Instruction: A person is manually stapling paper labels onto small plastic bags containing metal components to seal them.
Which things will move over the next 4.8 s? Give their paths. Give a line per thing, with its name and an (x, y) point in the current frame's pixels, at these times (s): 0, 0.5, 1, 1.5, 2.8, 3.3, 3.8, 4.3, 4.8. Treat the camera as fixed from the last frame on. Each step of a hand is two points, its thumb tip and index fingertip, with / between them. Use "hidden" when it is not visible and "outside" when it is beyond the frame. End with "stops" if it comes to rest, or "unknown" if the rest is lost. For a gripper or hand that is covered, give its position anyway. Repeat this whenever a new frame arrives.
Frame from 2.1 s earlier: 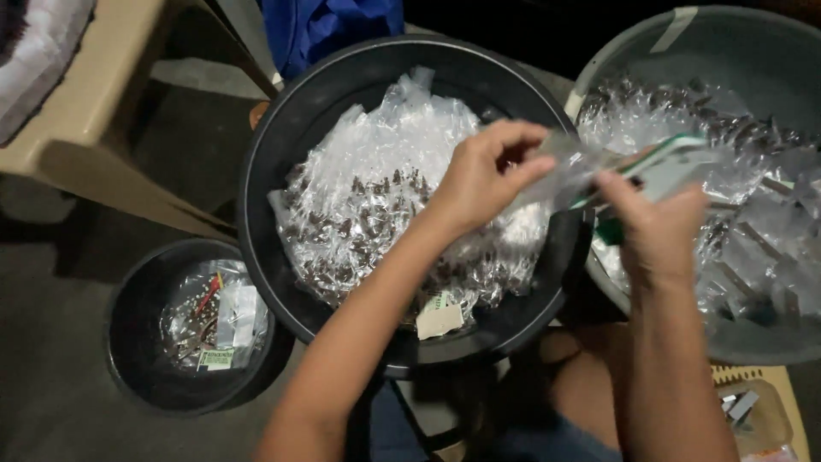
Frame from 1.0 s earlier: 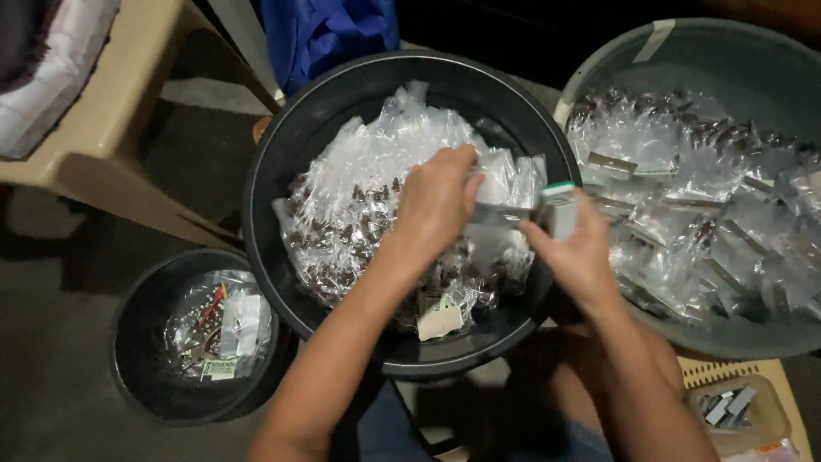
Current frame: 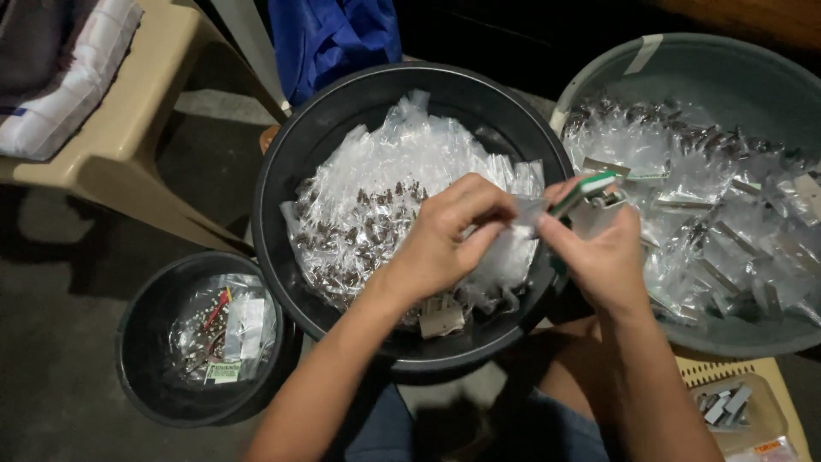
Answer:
green and white stapler: (586, 205) (567, 172) (553, 177) (562, 222) (566, 234) (640, 170) (672, 160) (700, 150) (526, 199)
bundle of small plastic bags with paper label: (513, 237) (511, 246) (510, 251) (498, 235) (506, 262) (550, 247) (712, 101) hidden hidden
green paper label with small plastic bags: hidden hidden hidden hidden hidden hidden (453, 321) (452, 296) (460, 210)
left hand: (508, 225)/(521, 213) (519, 235)/(515, 214) (516, 243)/(509, 226) (490, 224)/(466, 205) (494, 267)/(506, 245) (478, 306)/(482, 294) (436, 330)/(441, 316) (442, 300)/(447, 295) (451, 200)/(452, 187)
right hand: (529, 214)/(558, 202) (547, 145)/(551, 180) (529, 161)/(536, 188) (521, 232)/(545, 221) (522, 247)/(539, 240) (603, 201)/(622, 174) (701, 163)/(725, 137) (663, 161)/(690, 139) (496, 210)/(503, 185)

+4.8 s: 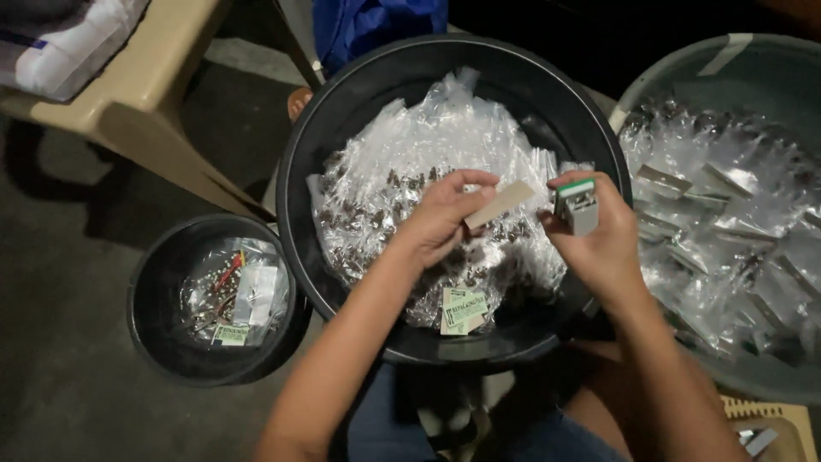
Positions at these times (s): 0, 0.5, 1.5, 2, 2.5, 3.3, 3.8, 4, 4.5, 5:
green and white stapler: (577, 205) (581, 206) (672, 195) (620, 190) (635, 196) (669, 205) (587, 196) (613, 195) (661, 205) (626, 206)
green paper label with small plastic bags: (499, 205) (527, 206) (586, 200) (552, 180) (544, 178) (524, 221) (537, 249) (528, 220) (575, 205) (548, 214)
left hand: (492, 194)/(493, 179) (519, 207)/(513, 205) (456, 123)/(456, 129) (498, 148)/(500, 149) (536, 188)/(515, 126) (522, 228)/(524, 222) (541, 255)/(537, 250) (528, 221)/(529, 215) (441, 132)/(412, 134) (434, 143)/(410, 144)
right hand: (540, 212)/(554, 187) (541, 232)/(558, 206) (620, 210)/(640, 194) (571, 202)/(601, 193) (566, 203)/(597, 188) (657, 176)/(665, 179) (575, 178)/(577, 209) (567, 207)/(570, 189) (606, 209)/(627, 215) (577, 209)/(594, 202)

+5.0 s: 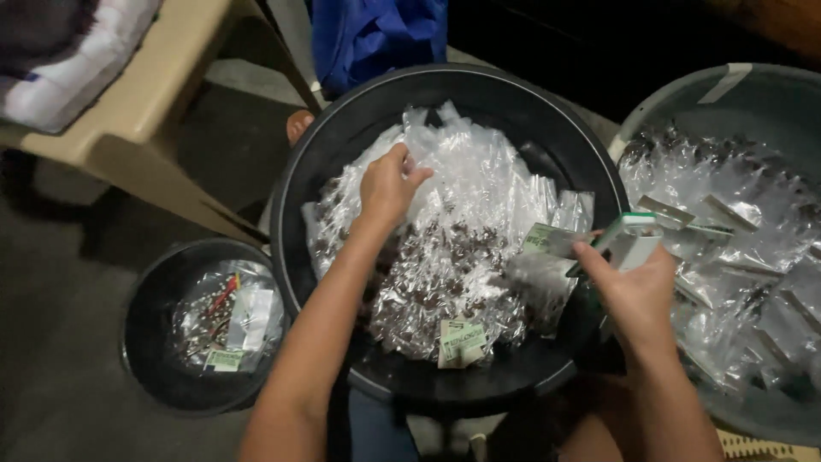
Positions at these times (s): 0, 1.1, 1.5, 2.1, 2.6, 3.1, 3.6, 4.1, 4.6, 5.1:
green and white stapler: (629, 243) (577, 230) (594, 247) (670, 257) (573, 240) (644, 259) (644, 252) (623, 257) (558, 261) (619, 233)
green paper label with small plastic bags: (549, 248) (495, 243) (499, 259) (511, 260) (513, 303) (562, 251) (562, 249) (544, 247) (473, 257) (516, 215)
left hand: (433, 172)/(409, 173) (482, 305)/(470, 271) (495, 256)/(495, 223) (497, 266)/(489, 241) (511, 304)/(519, 288) (430, 172)/(434, 157) (364, 165)/(365, 158) (404, 165)/(392, 167) (465, 164)/(455, 153) (485, 345)/(481, 305)
right hand: (578, 245)/(595, 237) (527, 235)/(558, 218) (523, 257)/(551, 241) (640, 221)/(655, 218) (548, 231)/(551, 245) (597, 267)/(622, 269) (596, 261)/(614, 248) (576, 261)/(593, 250) (504, 266)/(528, 254) (548, 236)/(584, 225)

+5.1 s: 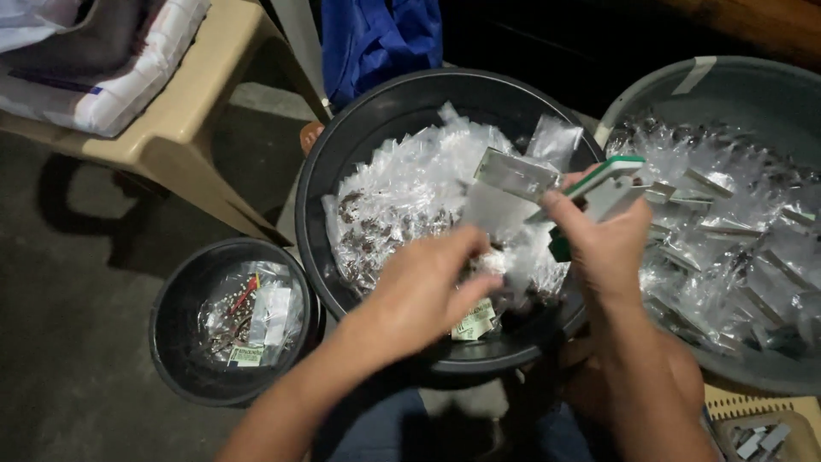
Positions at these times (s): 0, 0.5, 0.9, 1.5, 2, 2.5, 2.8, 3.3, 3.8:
green and white stapler: (599, 193) (610, 216) (590, 217) (582, 176) (568, 191) (544, 194) (603, 200) (586, 242) (541, 259)
green paper label with small plastic bags: (511, 186) (536, 240) (527, 239) (516, 246) (524, 258) (511, 266) (506, 253) (522, 244) (511, 252)
left hand: (490, 289)/(485, 257) (546, 220)/(562, 204) (515, 236)/(529, 220) (520, 243)/(509, 227) (523, 246)/(516, 234) (514, 258)/(500, 232) (490, 254)/(473, 230) (517, 240)/(497, 221) (506, 260)/(506, 241)
right hand: (539, 202)/(570, 190) (546, 219)/(576, 204) (534, 234)/(557, 221) (557, 153)/(559, 185) (551, 168)/(553, 199) (524, 176)/(531, 202) (554, 188)/(573, 199) (543, 246)/(565, 237) (522, 261)/(539, 251)

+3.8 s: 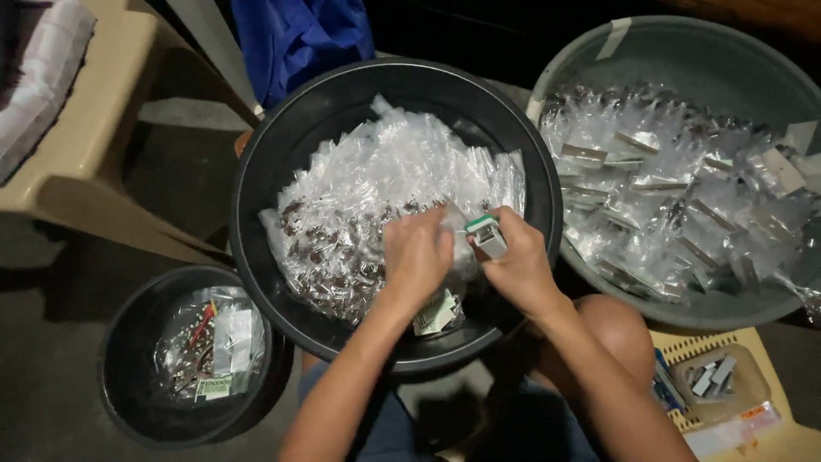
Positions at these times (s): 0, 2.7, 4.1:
green and white stapler: (486, 236) (663, 192) (550, 185)
green paper label with small plastic bags: hidden (447, 301) (484, 192)
left hand: (454, 242)/(452, 223) (439, 304)/(441, 285) (372, 165)/(360, 182)
right hand: (469, 241)/(482, 229) (650, 222)/(652, 153) (510, 197)/(526, 186)

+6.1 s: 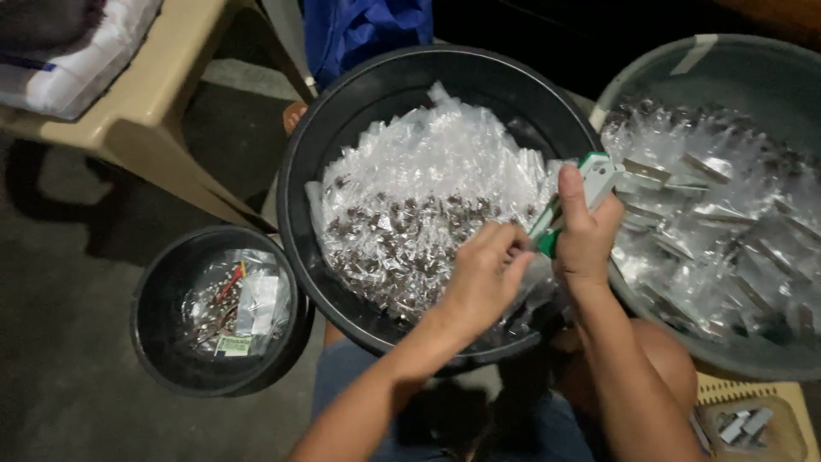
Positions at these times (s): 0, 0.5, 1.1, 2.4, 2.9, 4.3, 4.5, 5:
green and white stapler: (580, 193) (606, 193) (614, 196) (601, 178) (576, 172) (617, 199) (577, 199) (576, 177)
green paper label with small plastic bags: (529, 254) (524, 208) (540, 208) (501, 212) (507, 233) (541, 198) (504, 203) (493, 193)
left hand: (534, 256)/(530, 246) (508, 203)/(510, 181) (380, 169)/(365, 168) (513, 231)/(516, 200) (506, 221)/(501, 214) (382, 149)/(374, 152) (409, 143)/(397, 139) (514, 229)/(484, 174)
right hand: (564, 173)/(565, 203) (559, 206)/(578, 187) (568, 201)/(582, 194) (535, 199)/(553, 189) (561, 152)/(561, 169) (570, 207)/(590, 201) (526, 213)/(552, 194) (521, 192)/(542, 173)

